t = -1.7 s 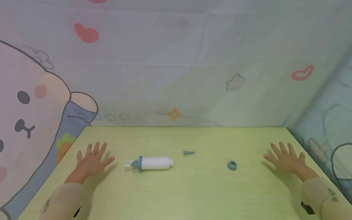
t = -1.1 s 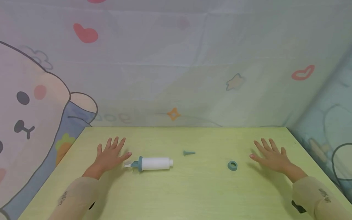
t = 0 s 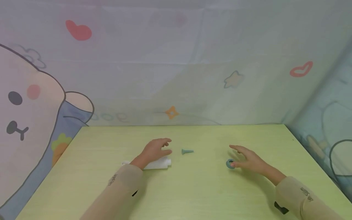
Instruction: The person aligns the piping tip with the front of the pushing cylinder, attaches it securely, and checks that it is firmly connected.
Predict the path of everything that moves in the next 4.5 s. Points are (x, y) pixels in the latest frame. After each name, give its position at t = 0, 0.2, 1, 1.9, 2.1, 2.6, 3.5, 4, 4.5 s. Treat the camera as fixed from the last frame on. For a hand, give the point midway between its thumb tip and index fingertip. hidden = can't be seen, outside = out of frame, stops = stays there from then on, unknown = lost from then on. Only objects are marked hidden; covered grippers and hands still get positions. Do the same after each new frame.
narrow teal piping tip: (187, 152) (187, 152) (187, 151) (190, 151) (192, 153) (198, 154) (206, 160) (210, 162) (211, 163)
teal coupler ring: (230, 164) (230, 164) (230, 164) (230, 163) (230, 160) (224, 155) (212, 160) (208, 161) (206, 162)
left hand: (170, 144) (175, 144) (182, 148) (183, 147) (186, 148) (190, 150) (199, 156) (202, 158) (202, 158)
right hand: (226, 152) (225, 153) (224, 158) (224, 158) (224, 156) (221, 152) (209, 157) (205, 159) (204, 160)

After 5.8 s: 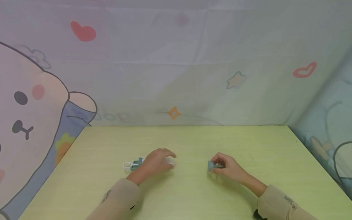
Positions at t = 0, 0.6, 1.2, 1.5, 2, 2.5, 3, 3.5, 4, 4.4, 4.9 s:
white piping cylinder with plunger: (152, 164) (153, 165) (158, 164) (164, 167) (174, 171) (177, 173) stops
narrow teal piping tip: (217, 166) (218, 167) (218, 166) (214, 166) (209, 169) (206, 171) stops
teal coupler ring: (211, 166) (211, 166) (210, 165) (208, 166) (201, 168) (199, 171) stops
left hand: (174, 159) (161, 161) (165, 159) (171, 162) (180, 167) (183, 169) stops
right hand: (207, 163) (208, 163) (207, 163) (204, 162) (199, 166) (197, 168) (196, 169) (195, 171) (196, 166) stops

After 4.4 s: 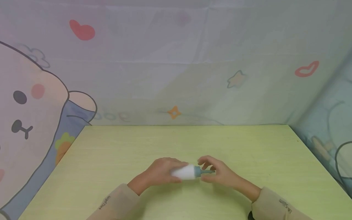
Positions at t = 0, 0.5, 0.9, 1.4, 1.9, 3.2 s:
white piping cylinder with plunger: (176, 173) (176, 174) (177, 175) (177, 174) (178, 175) (171, 151)
narrow teal piping tip: (207, 172) (206, 172) (206, 174) (206, 174) (207, 175) (193, 151)
teal coupler ring: (197, 172) (198, 172) (199, 174) (198, 174) (199, 174) (188, 151)
left hand: (183, 169) (184, 169) (184, 170) (183, 170) (184, 171) (176, 151)
right hand: (197, 166) (197, 164) (196, 170) (195, 170) (196, 171) (186, 150)

